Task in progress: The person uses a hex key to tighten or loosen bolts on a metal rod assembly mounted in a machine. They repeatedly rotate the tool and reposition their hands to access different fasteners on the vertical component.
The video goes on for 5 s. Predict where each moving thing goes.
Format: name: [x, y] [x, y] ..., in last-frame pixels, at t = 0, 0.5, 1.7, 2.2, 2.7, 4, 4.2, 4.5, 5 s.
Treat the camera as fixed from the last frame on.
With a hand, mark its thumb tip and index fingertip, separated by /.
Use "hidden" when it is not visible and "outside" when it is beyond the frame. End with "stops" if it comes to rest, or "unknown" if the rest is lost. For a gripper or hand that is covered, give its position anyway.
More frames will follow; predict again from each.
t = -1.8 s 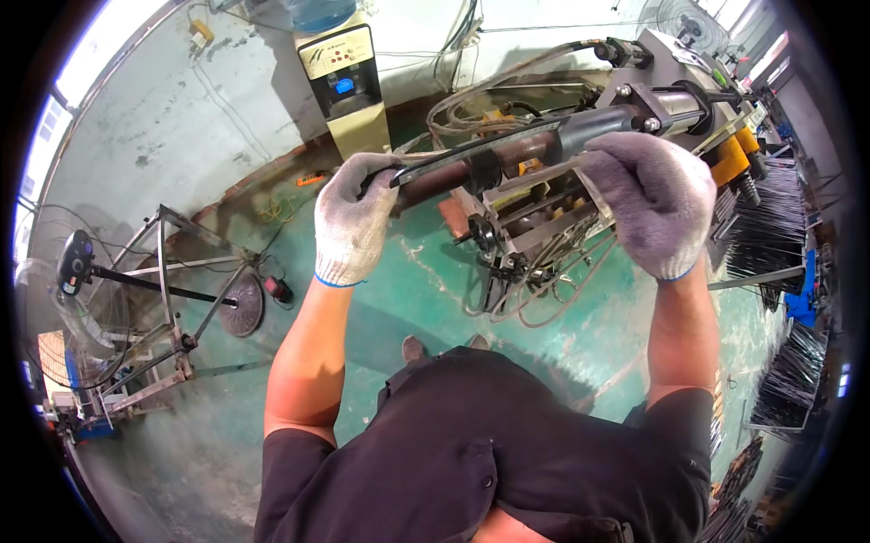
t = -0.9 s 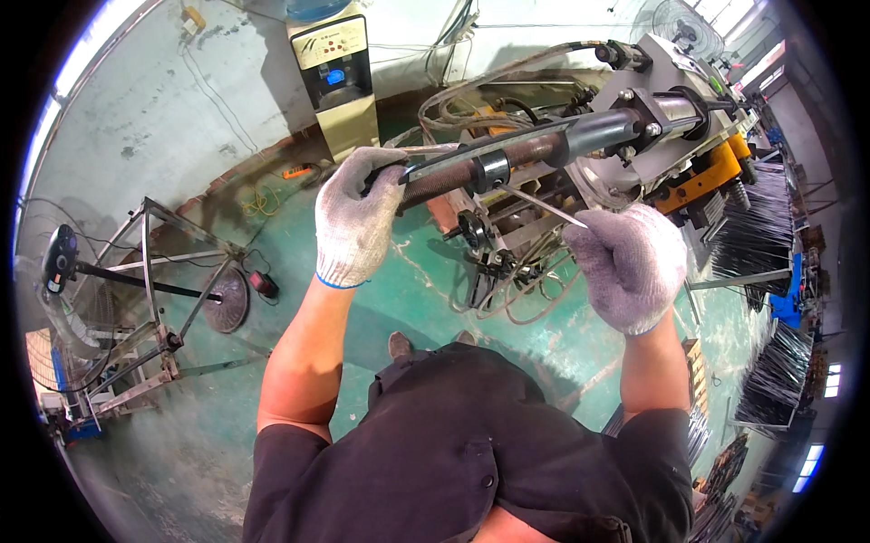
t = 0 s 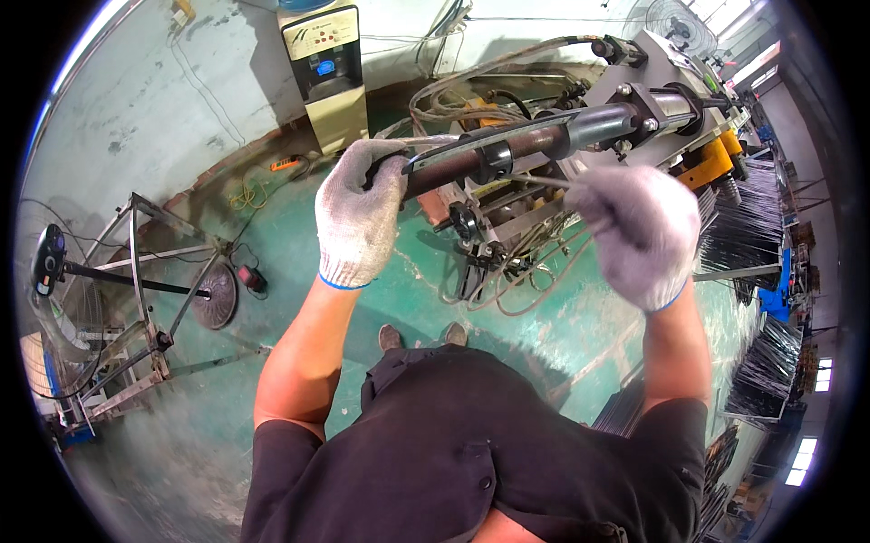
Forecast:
silver hex key: [546, 181] [538, 182] [549, 179] [532, 181] [542, 177] [580, 185] [562, 162] [554, 178] [494, 215]
left hand: [396, 163]/[402, 152] [394, 164]/[399, 151] [396, 159]/[399, 153] [405, 162]/[407, 156] [404, 164]/[407, 155] [576, 201]/[560, 171] [575, 191]/[555, 160] [563, 210]/[541, 184] [533, 236]/[519, 199]
right hand: [591, 204]/[585, 194] [579, 197]/[576, 187] [590, 188]/[594, 183] [563, 183]/[567, 188] [570, 181]/[560, 162] [533, 176]/[532, 157] [523, 174]/[526, 148] [504, 206]/[499, 190] [499, 208]/[466, 231]

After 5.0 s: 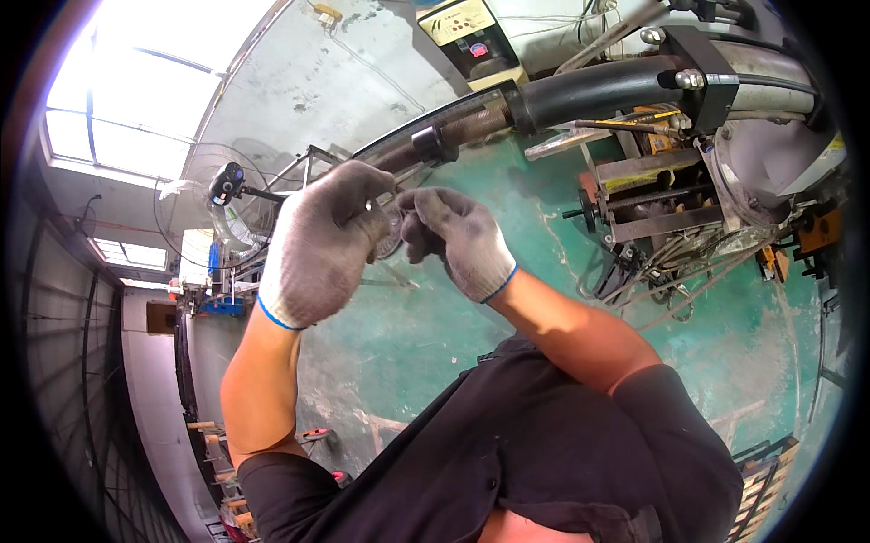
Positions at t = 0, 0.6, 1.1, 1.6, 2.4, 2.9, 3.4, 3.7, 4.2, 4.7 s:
silver hex key: [385, 194] [379, 166] [429, 238] [470, 191] [479, 205] [472, 179] [460, 158] stops
left hand: [378, 211]/[386, 182] [374, 180]/[383, 163] [417, 237]/[421, 224] [375, 134]/[376, 125] [391, 138]/[395, 130] [390, 140]/[394, 130] [396, 140]/[395, 128] [398, 144]/[396, 129] [402, 146]/[404, 135] [402, 151]/[410, 144]
right hand: [422, 189]/[404, 205] [406, 159]/[398, 167] [449, 252]/[448, 243] [473, 218]/[480, 195] [479, 207]/[485, 194] [473, 193]/[477, 175] [466, 168]/[471, 154] [457, 172]/[460, 161] [453, 171]/[458, 173] [454, 170]/[464, 168]

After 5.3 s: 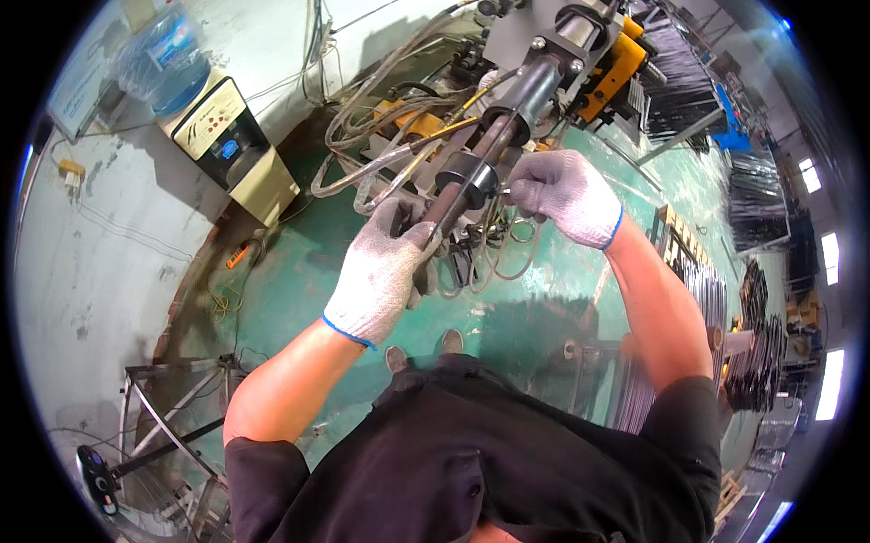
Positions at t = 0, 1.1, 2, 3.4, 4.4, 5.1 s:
left hand: [431, 228]/[426, 223] [429, 216]/[419, 215] [430, 217]/[418, 215] [427, 228]/[418, 228] [419, 232]/[410, 231] [420, 232]/[408, 230]
right hand: [506, 192]/[512, 196] [507, 191]/[502, 195] [501, 200]/[500, 196] [506, 198]/[506, 183] [549, 172]/[563, 163] [546, 152]/[566, 131]

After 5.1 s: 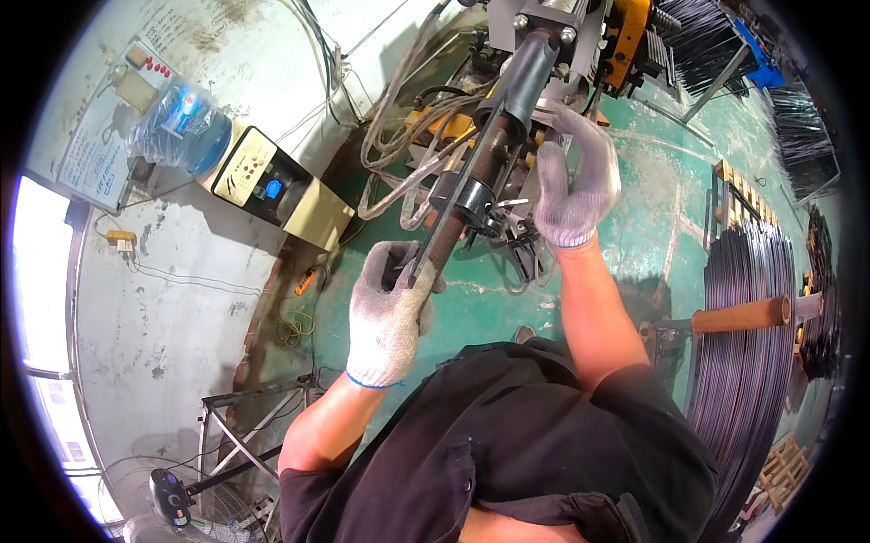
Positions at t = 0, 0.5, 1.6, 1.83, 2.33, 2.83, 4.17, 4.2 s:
silver hex key: [519, 202] [524, 179] [546, 126] [548, 128] [487, 197] [490, 185] [487, 200] [488, 199]
left hand: [428, 258]/[422, 256] [422, 256]/[417, 252] [423, 177]/[445, 202] [422, 177]/[442, 204] [422, 173]/[446, 196] [429, 171]/[454, 201] [420, 177]/[445, 198] [421, 177]/[445, 199]
right hand: [548, 144]/[562, 115] [503, 121]/[506, 89] [499, 210]/[495, 207] [502, 213]/[498, 209] [515, 191]/[494, 187] [527, 174]/[510, 167] [526, 198]/[513, 193] [521, 199]/[509, 195]

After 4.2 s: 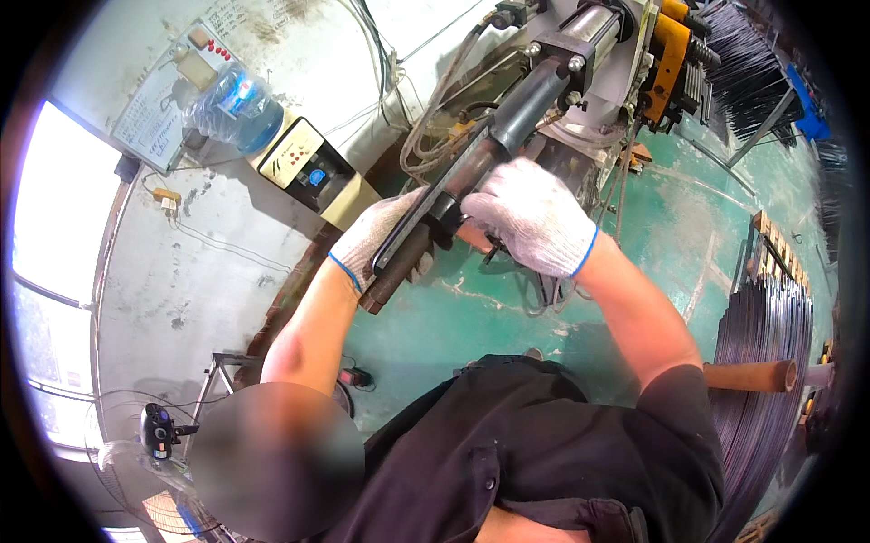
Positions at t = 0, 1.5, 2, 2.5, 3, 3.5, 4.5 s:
silver hex key: [467, 215] [485, 189] [470, 184] [480, 196] [505, 167] [507, 170] hidden
right hand: [499, 218]/[485, 213] [477, 96]/[474, 90] [457, 124]/[467, 121] [488, 191]/[507, 174] [477, 183]/[474, 204] [482, 180]/[480, 206] [480, 219]/[489, 210]

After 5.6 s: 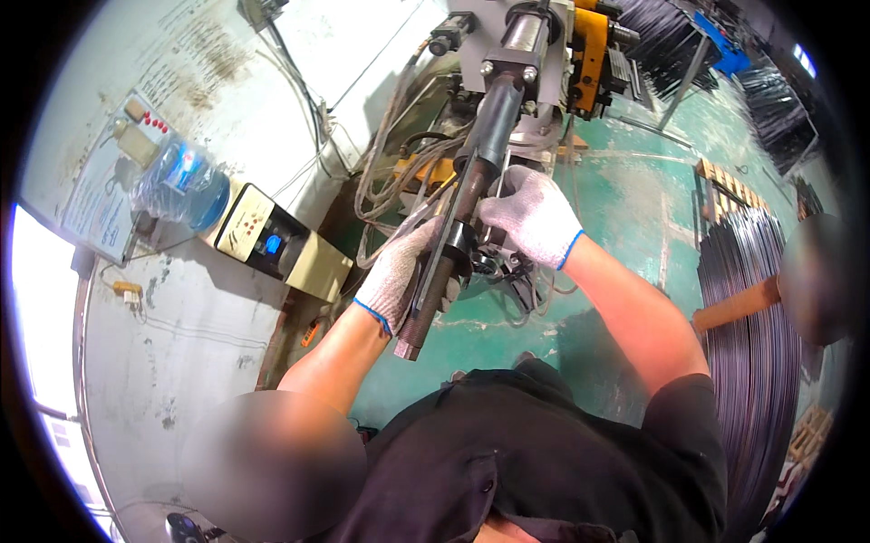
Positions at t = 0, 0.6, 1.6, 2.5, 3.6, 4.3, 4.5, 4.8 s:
silver hex key: [499, 190] [486, 196] [487, 189] hidden [495, 262] [525, 243] [529, 242] [531, 297]
right hand: [486, 206]/[506, 204] [480, 209]/[493, 201] [471, 197]/[479, 212] [492, 183]/[485, 210] [516, 278]/[517, 269] [570, 302]/[535, 283] [568, 293]/[536, 279] [549, 290]/[543, 269]

